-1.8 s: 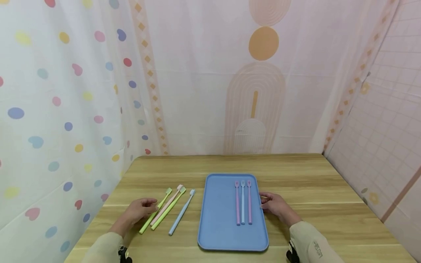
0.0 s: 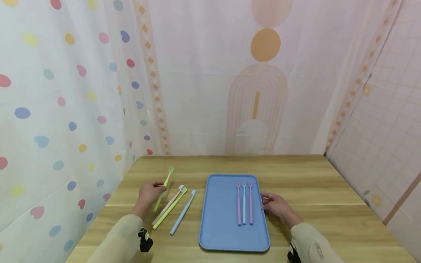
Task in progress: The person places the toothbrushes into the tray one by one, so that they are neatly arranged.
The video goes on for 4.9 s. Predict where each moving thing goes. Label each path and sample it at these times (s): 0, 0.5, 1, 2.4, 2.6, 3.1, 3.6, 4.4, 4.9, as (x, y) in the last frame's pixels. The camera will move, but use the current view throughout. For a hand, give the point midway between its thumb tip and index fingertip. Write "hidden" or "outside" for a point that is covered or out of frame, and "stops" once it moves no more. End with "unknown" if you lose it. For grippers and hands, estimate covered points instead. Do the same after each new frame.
lime green toothbrush: (164, 188) (176, 182) (186, 181) (219, 189) (224, 192) (230, 199) (231, 200) (233, 203) (232, 204)
left hand: (156, 186) (169, 180) (179, 179) (212, 185) (216, 189) (222, 195) (223, 197) (223, 197) (210, 183)

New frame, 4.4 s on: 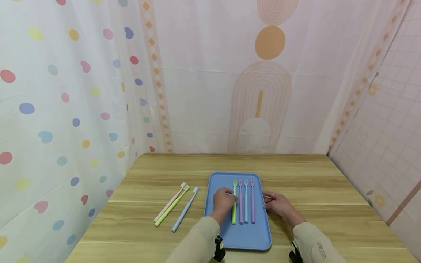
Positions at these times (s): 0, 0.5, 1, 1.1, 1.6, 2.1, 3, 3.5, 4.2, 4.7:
light pink toothbrush: (170, 202) (170, 202) (170, 202) (170, 202) (170, 202) (170, 202) (170, 201) (171, 199) (170, 194) (171, 188)
left hand: (225, 195) (212, 181) (186, 175) (181, 175) (166, 180) (162, 191) (163, 196) (165, 197) (163, 193) (163, 187)

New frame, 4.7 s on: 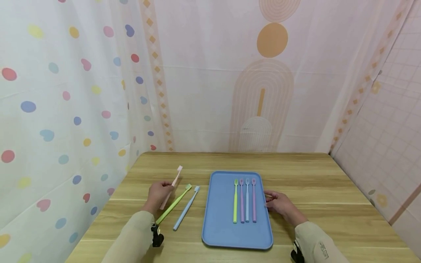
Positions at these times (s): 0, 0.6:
light pink toothbrush: (172, 187) (180, 181)
left hand: (164, 186) (172, 182)

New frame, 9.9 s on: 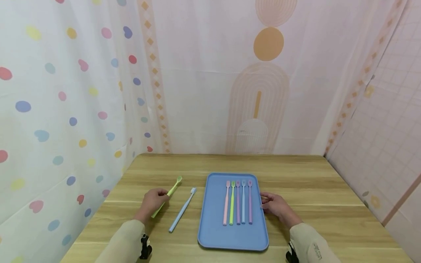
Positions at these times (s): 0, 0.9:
lime green toothbrush: (168, 197) (174, 184)
left hand: (160, 195) (166, 181)

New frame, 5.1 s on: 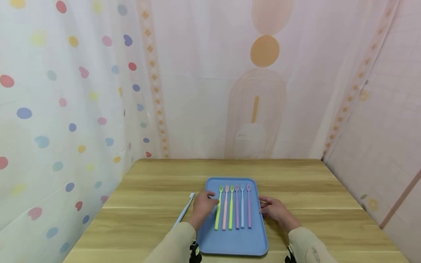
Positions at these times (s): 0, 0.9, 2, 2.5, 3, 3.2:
light blue toothbrush: (182, 214) (182, 214) (184, 215) (184, 213) (183, 205) (187, 200)
left hand: (207, 197) (173, 203) (177, 211) (178, 211) (176, 203) (180, 196)

